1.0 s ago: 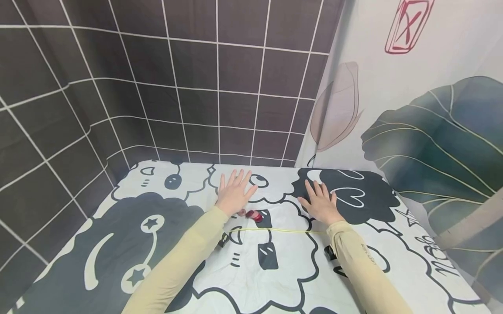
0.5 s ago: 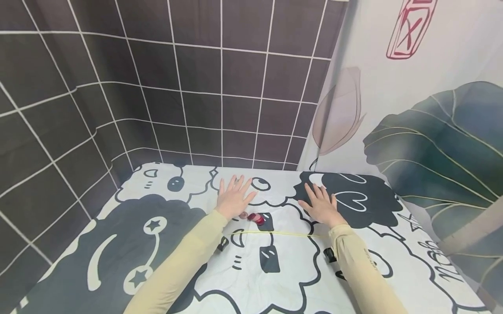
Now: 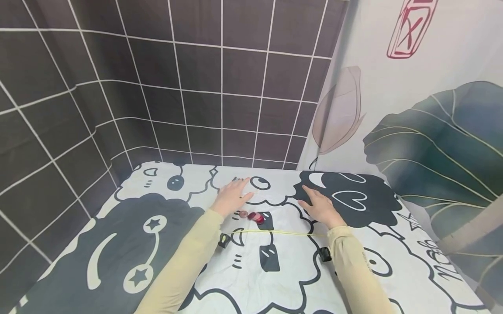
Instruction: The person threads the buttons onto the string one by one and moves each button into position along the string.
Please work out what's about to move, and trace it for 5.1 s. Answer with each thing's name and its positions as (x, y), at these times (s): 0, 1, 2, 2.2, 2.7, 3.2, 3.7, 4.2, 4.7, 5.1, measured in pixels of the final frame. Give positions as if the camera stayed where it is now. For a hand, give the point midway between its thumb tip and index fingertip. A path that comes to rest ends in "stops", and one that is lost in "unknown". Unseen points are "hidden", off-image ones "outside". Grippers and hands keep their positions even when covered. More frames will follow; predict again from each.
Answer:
pinkish brown button: (244, 215) hidden hidden hidden (242, 212) (242, 209) (243, 203) (248, 199) (252, 197) (255, 197)
left hand: (254, 186) (239, 198) (240, 202) (239, 202) (248, 213) (247, 215) (248, 207) (254, 201) (257, 199) (259, 200)
right hand: (306, 194) (238, 226) (242, 227) (243, 221) (257, 206) (262, 204) (267, 202) stops

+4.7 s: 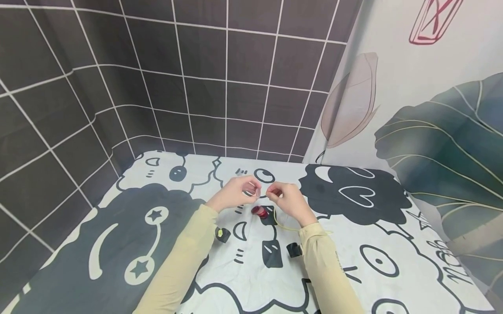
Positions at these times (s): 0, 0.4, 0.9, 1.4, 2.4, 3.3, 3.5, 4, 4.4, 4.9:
yellow string: (287, 228) (286, 228) (286, 228) (286, 228) (283, 227) (285, 223) (285, 220) (292, 211) (287, 202) (283, 203)
pinkish brown button: (257, 193) (259, 193) (261, 194) (262, 195) (265, 194) (272, 200) (276, 202) (285, 202) (294, 204) (302, 208)
left hand: (261, 194) (263, 196) (265, 197) (264, 197) (265, 197) (259, 198) (255, 197) (250, 197) (246, 196) (242, 193)
right hand: (270, 195) (270, 197) (268, 198) (267, 198) (267, 197) (278, 204) (282, 205) (292, 206) (302, 207) (309, 210)

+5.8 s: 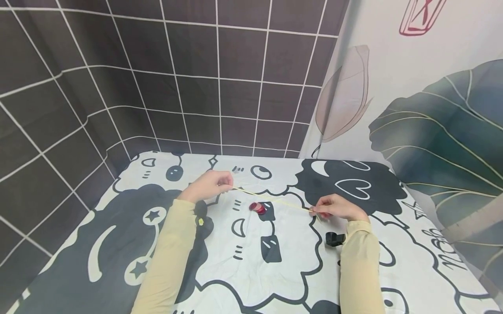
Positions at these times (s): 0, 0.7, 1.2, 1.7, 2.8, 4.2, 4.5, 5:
yellow string: (277, 200) (276, 207) (275, 208) (263, 211) (280, 213) (280, 214) (287, 214) (288, 215)
dark red button: (254, 207) (254, 207) (254, 207) (254, 207) hidden (257, 208) (262, 201) (263, 192)
left hand: (234, 188) (232, 193) (234, 193) (249, 195) (259, 203) (258, 212) (266, 204) (268, 197)
right hand: (320, 214) (328, 210) (298, 197) (256, 194) (267, 196) (273, 199) (277, 196) (277, 199)

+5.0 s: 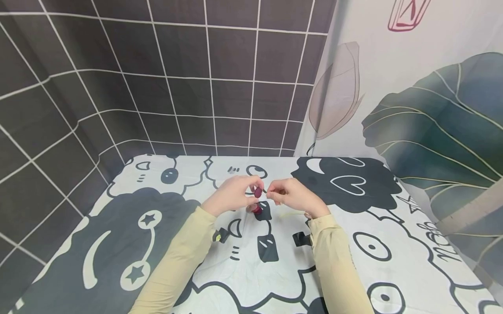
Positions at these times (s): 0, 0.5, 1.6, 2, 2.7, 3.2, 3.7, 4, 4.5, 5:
yellow string: (283, 214) (281, 214) (282, 217) (280, 216) (279, 215) (278, 209) (274, 194) (271, 195) (269, 198) (269, 200)
dark red button: (258, 192) (257, 191) (261, 192) (262, 194) (266, 191) (275, 193) (288, 195) (293, 198) (303, 204) (308, 209)
left hand: (263, 196) (263, 195) (263, 197) (264, 196) (257, 195) (250, 194) (242, 191) (237, 190) (230, 191) (231, 192)
right hand: (271, 198) (268, 199) (268, 194) (268, 195) (273, 194) (281, 194) (294, 197) (299, 199) (310, 206) (315, 211)

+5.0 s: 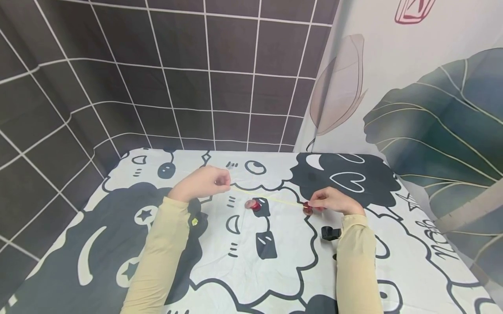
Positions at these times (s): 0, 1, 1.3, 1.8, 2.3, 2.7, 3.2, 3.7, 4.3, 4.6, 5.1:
yellow string: (269, 197) (271, 210) (272, 210) (265, 208) (251, 191) (256, 191) (279, 213) stops
pinkish brown button: (249, 204) (249, 204) (249, 204) (249, 204) (249, 204) (249, 204) (248, 203) (248, 201) (249, 195) (251, 193) (254, 191)
left hand: (229, 189) (235, 190) (238, 189) (243, 190) (247, 191) (252, 198) (252, 208) (252, 208) (253, 200) (254, 194) (257, 193)
right hand: (314, 208) (299, 194) (279, 188) (252, 195) (257, 194) (259, 194) (262, 195) (265, 195) stops

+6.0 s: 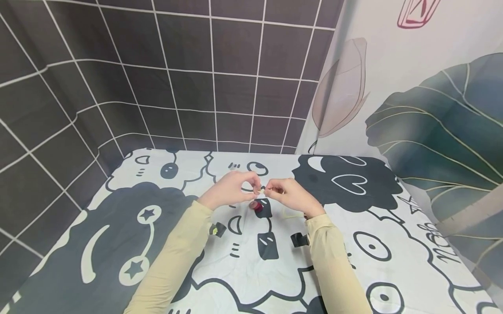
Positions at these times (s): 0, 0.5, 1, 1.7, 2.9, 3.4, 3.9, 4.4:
yellow string: (284, 215) (283, 217) (282, 216) (281, 216) (281, 205) (276, 194) stops
pinkish brown button: (257, 191) (258, 191) (260, 191) hidden (274, 189) (284, 197) (294, 203) (304, 209)
left hand: (259, 192) (260, 194) (262, 193) (264, 194) (249, 186) (245, 183) (243, 181) (240, 180)
right hand: (269, 195) (268, 195) (266, 196) (267, 194) (278, 191) (290, 199) (300, 205) (310, 211)

